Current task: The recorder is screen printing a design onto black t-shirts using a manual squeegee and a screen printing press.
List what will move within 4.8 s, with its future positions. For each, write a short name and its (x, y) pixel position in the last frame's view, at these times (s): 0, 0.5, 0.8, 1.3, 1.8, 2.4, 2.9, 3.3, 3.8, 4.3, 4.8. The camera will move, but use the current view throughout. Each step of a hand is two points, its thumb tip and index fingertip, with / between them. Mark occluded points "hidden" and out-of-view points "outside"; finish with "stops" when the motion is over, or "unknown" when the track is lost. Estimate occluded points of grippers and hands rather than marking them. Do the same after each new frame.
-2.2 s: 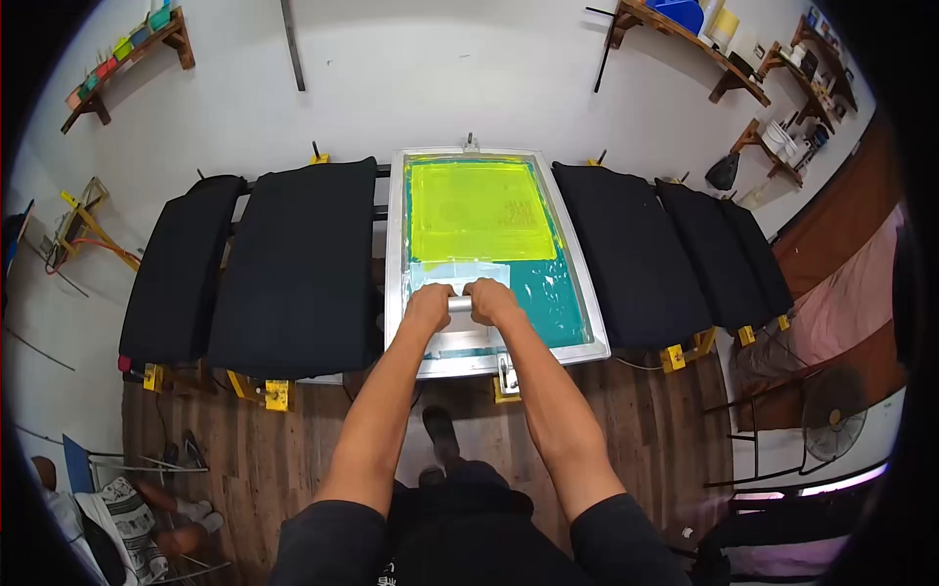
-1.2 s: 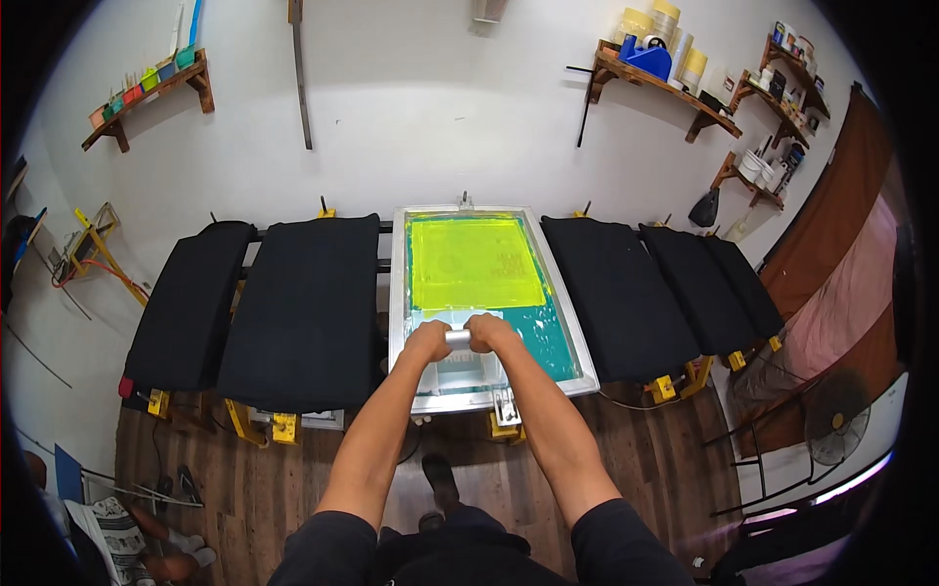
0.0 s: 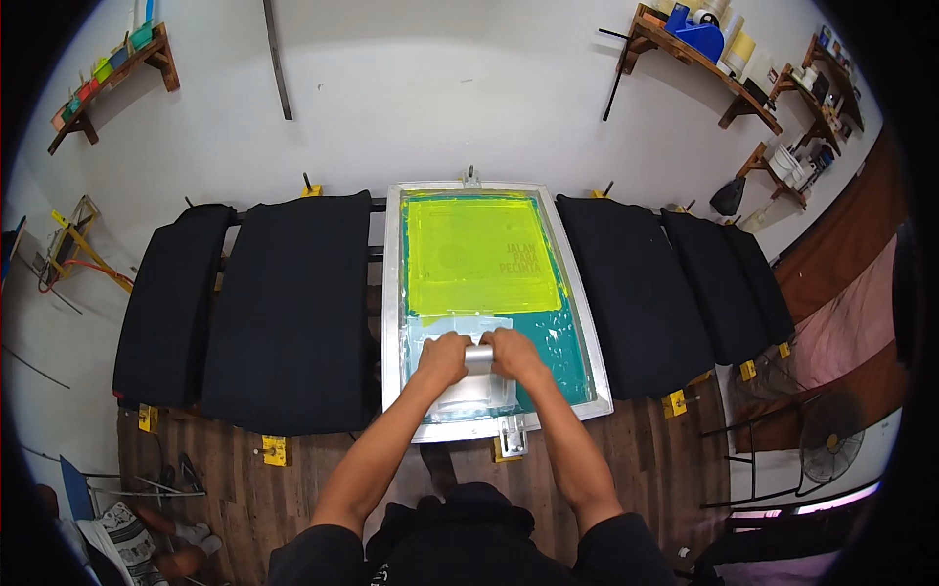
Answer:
small aluminium squeegee: (478, 357) (461, 354) (466, 418) (459, 352) (466, 382) (461, 358) (469, 415) (461, 367) (460, 357) (458, 353) (463, 383)
left hand: (458, 364)/(468, 349) (441, 364)/(453, 349) (447, 428)/(457, 409) (441, 362)/(450, 347) (443, 395)/(451, 381) (440, 366)/(451, 352) (447, 423)/(458, 404) (441, 374)/(453, 356) (441, 366)/(448, 353) (439, 363)/(450, 349) (442, 396)/(453, 380)
right hand: (497, 363)/(485, 347) (480, 363)/(469, 351) (488, 423)/(471, 402) (479, 357)/(466, 345) (484, 389)/(472, 379) (482, 364)/(468, 350) (487, 421)/(474, 401) (481, 368)/(469, 354) (480, 361)/(467, 348) (478, 357)/(464, 344) (485, 391)/(469, 376)

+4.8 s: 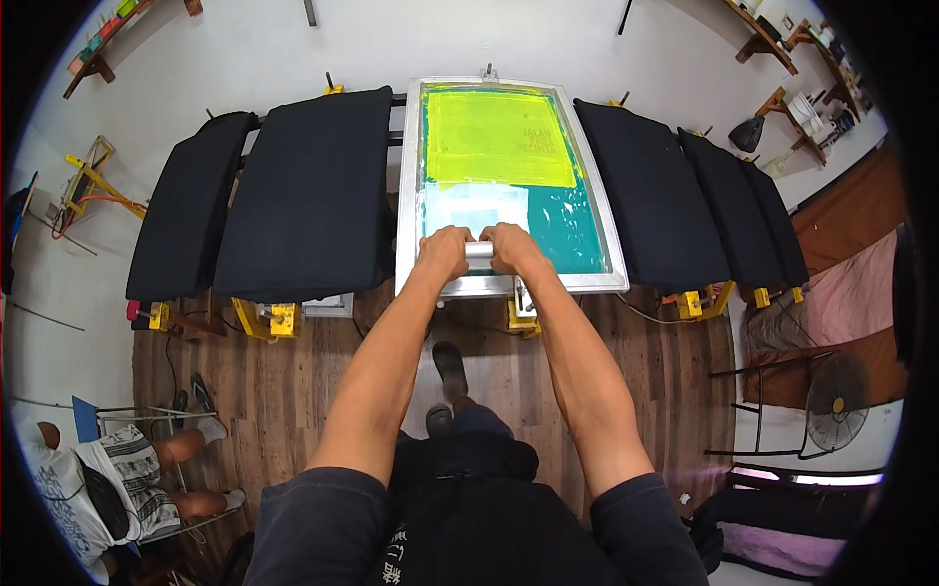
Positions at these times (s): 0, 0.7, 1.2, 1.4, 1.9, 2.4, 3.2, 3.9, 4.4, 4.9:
small aluminium squeegee: (478, 252) (482, 282) stops
aluminium-framed green and yellow printing screen: (503, 177) (503, 177) (501, 180) (502, 180) (501, 178) (500, 166) (328, 168) (329, 185) (332, 188) (312, 187)
left hand: (456, 262)/(468, 247) (480, 306)/(458, 259) (399, 264)/(388, 266) (394, 257)/(398, 282) (394, 253)/(400, 279) (380, 240)/(391, 262) (206, 241)/(223, 257) (220, 265)/(234, 279) (225, 271)/(238, 280) (231, 274)/(222, 260)
right hand: (500, 259)/(484, 245) (509, 303)/(519, 261) (606, 267)/(617, 276) (614, 255)/(614, 276) (621, 250)/(614, 273) (637, 245)/(624, 276) (445, 238)/(443, 271) (440, 251)/(444, 275) (439, 256)/(443, 288) (329, 271)/(342, 250)

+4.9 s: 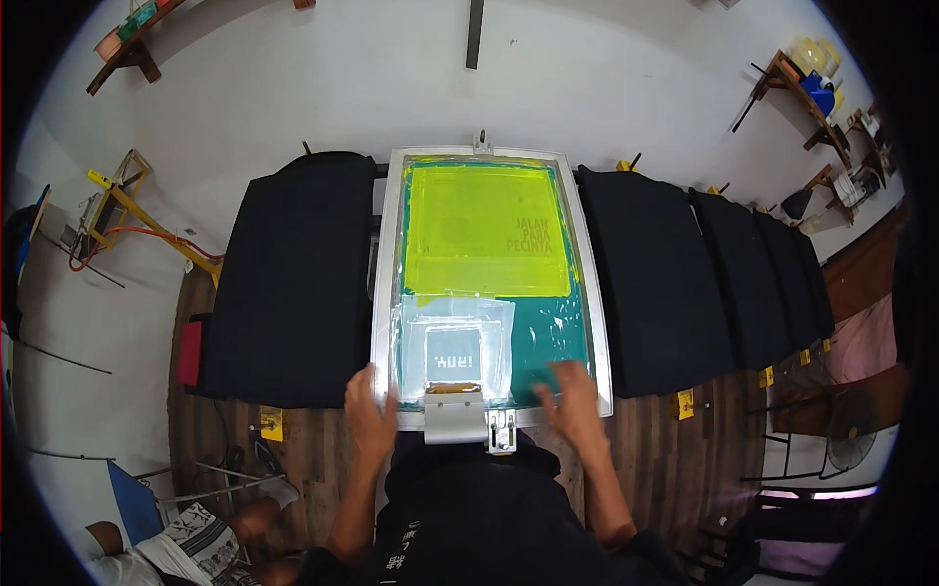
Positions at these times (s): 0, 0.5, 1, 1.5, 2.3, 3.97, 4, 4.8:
small aluminium squeegee: (453, 415) (457, 405) (463, 335) (450, 371) (457, 366) (459, 385) (457, 395) (451, 406)
left hand: (395, 389)/(372, 367) (442, 420)/(451, 389) (440, 349)/(452, 340) (432, 372)/(449, 354) (440, 369)/(455, 350) (434, 392)/(452, 367) (432, 407)/(451, 381) (428, 418)/(445, 393)
right hand: (538, 391)/(549, 368) (479, 422)/(466, 389) (483, 345)/(473, 332) (473, 374)/(463, 357) (478, 365)/(468, 355) (477, 397)/(468, 366) (474, 414)/(467, 380) (472, 427)/(458, 392)

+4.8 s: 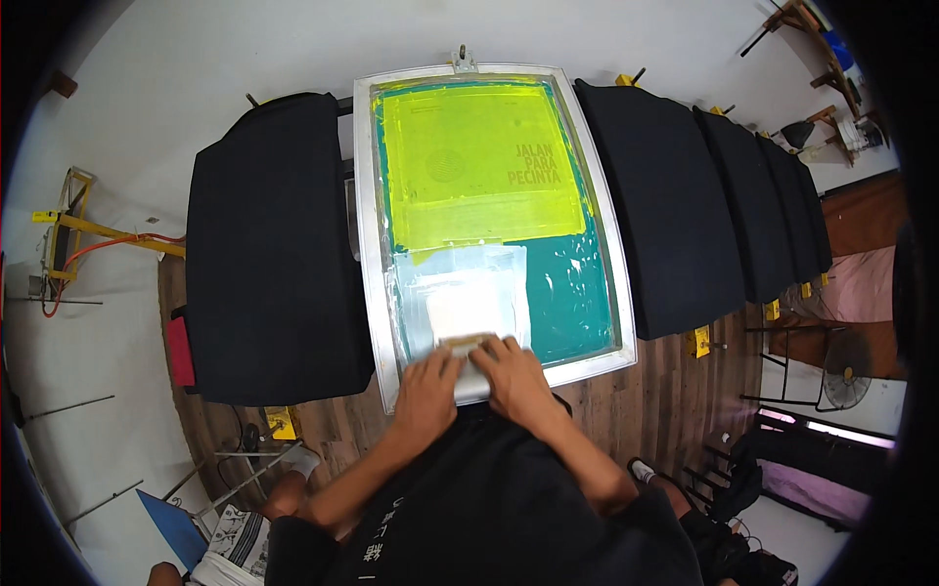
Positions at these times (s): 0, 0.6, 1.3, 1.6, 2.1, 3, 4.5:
small aluminium squeegee: (468, 369) (478, 329) (449, 312) (464, 379) (471, 361) (478, 369) (471, 382)
left hand: (446, 388)/(461, 359) (447, 346)/(466, 312) (425, 333)/(439, 304) (442, 397)/(455, 366) (448, 384)/(463, 352) (458, 379)/(471, 357) (450, 397)/(460, 373)
right hand: (493, 390)/(475, 356) (503, 340)/(482, 308) (474, 327)/(454, 298) (489, 393)/(467, 361) (490, 385)/(473, 347) (500, 378)/(485, 353) (495, 388)/(475, 365)

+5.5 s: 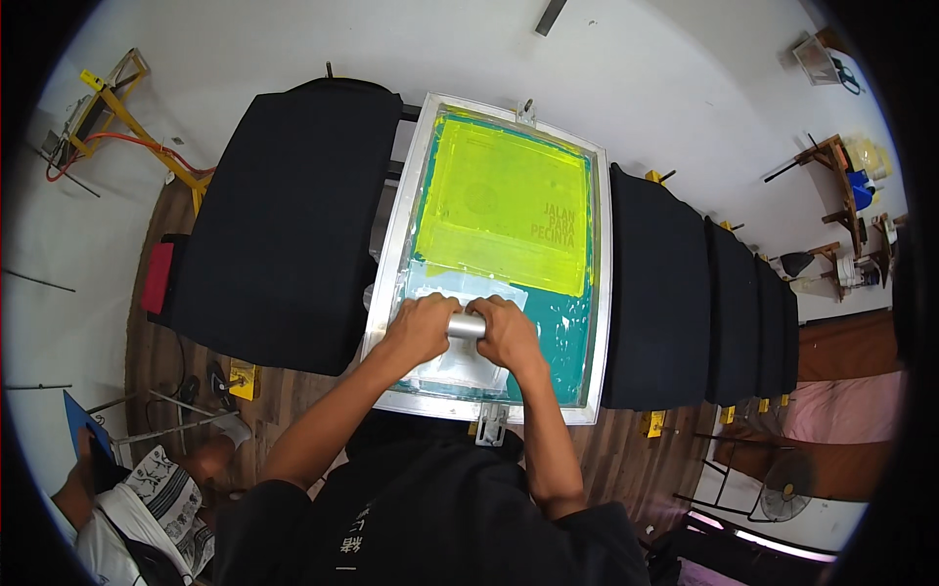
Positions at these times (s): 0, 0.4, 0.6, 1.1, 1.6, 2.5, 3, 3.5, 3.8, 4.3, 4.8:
small aluminium squeegee: (467, 325) (465, 392) (473, 319) (459, 385) (444, 386) (440, 329) (444, 282) (455, 302) (452, 323) (448, 357) (451, 349)
left hand: (441, 327)/(453, 315) (436, 400)/(450, 384) (449, 323)/(458, 310) (430, 391)/(449, 369) (415, 405)/(440, 380) (421, 334)/(441, 314) (427, 286)/(446, 276) (429, 304)/(455, 288) (427, 327)/(452, 310) (424, 363)/(438, 346) (423, 360)/(434, 344)
right hand: (485, 338)/(474, 314) (483, 409)/(469, 379) (489, 332)/(479, 309) (479, 402)/(466, 371) (459, 405)/(456, 382) (458, 338)/(455, 320) (465, 298)/(463, 282) (477, 313)/(470, 301) (476, 339)/(466, 317) (468, 372)/(463, 357) (471, 366)/(469, 352)

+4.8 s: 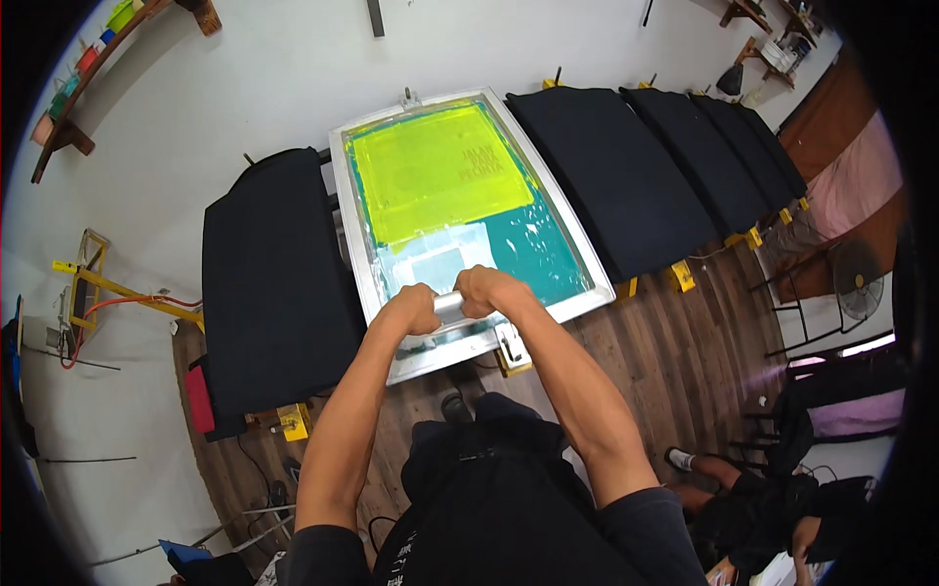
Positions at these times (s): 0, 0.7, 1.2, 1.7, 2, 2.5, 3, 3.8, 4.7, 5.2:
small aluminium squeegee: (448, 305) (446, 313) (439, 308) (428, 322) (432, 300) (424, 277) (438, 325) (458, 292) (464, 339) (436, 294)
left hand: (428, 324)/(433, 310) (426, 326)/(439, 300) (422, 341)/(435, 300) (409, 355)/(423, 310) (422, 325)/(428, 293) (404, 290)/(421, 261) (418, 343)/(427, 312) (436, 297)/(452, 286) (447, 365)/(456, 329) (417, 306)/(430, 281)
right hand: (471, 308)/(466, 300) (469, 315)/(457, 302) (456, 312)/(451, 298) (440, 330)/(437, 311) (456, 309)/(436, 288) (450, 276)/(433, 265) (463, 329)/(440, 309) (480, 299)/(465, 279) (495, 353)/(466, 322) (461, 293)/(444, 277)

